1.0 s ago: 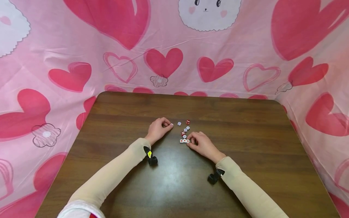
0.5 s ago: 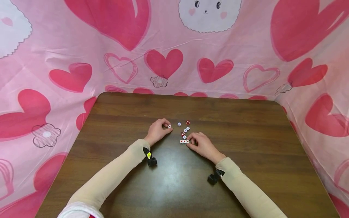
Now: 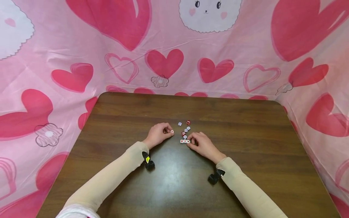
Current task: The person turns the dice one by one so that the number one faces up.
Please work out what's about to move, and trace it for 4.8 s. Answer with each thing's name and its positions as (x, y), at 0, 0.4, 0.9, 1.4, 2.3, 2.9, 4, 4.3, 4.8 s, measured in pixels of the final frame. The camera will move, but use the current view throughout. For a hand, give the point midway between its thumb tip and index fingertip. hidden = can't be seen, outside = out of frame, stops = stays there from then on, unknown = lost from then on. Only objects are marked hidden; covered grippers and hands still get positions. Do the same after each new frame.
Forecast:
white die: (172, 131) (177, 141) stops
left hand: (173, 134) (178, 144) stops
right hand: (187, 144) (187, 145) (187, 144) (186, 144) (186, 144) (186, 144) (188, 129) (189, 130) (189, 132)

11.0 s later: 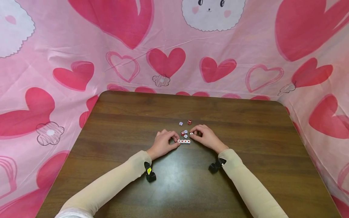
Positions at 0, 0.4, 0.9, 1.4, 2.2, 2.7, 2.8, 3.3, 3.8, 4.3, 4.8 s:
white die: (191, 134) (192, 134) (193, 142) stops
left hand: (179, 143) (179, 143) (180, 143) (180, 143) (181, 144) (178, 135) (177, 133) (180, 124) (181, 125) (182, 126) (181, 129)
right hand: (191, 136) (191, 137) (192, 144) stops

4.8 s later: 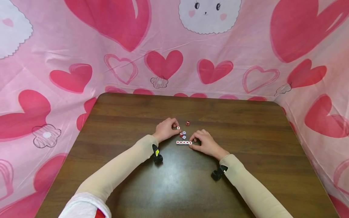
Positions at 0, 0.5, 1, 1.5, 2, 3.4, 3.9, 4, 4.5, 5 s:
white die: (178, 128) (177, 130) (174, 136) (174, 143) stops
left hand: (179, 130) (177, 132) (173, 138) (173, 145) stops
right hand: (190, 146) (190, 146) (190, 146) (190, 146) (190, 146) (190, 144) (193, 125) (192, 123) (188, 124) (188, 123)

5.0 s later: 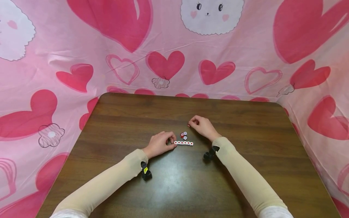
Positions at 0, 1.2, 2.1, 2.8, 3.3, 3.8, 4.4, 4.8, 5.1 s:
red die: (189, 125) (190, 125) (191, 126) (190, 127) (191, 128) (191, 128) (192, 129) (192, 132) (194, 138)
right hand: (189, 124) (189, 126) (190, 128) (189, 129) (189, 130) (189, 130) (190, 131) (191, 135) (193, 140)

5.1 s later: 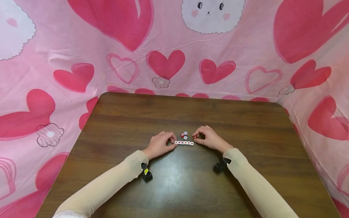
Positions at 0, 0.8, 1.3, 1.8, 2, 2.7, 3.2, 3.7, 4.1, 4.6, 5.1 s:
red die: (195, 137) (195, 143) stops
left hand: (176, 145) (176, 145) (176, 145) (177, 146) (177, 146) (177, 136) (184, 133) (184, 135) (181, 138) stops
right hand: (194, 140) (193, 146) stops

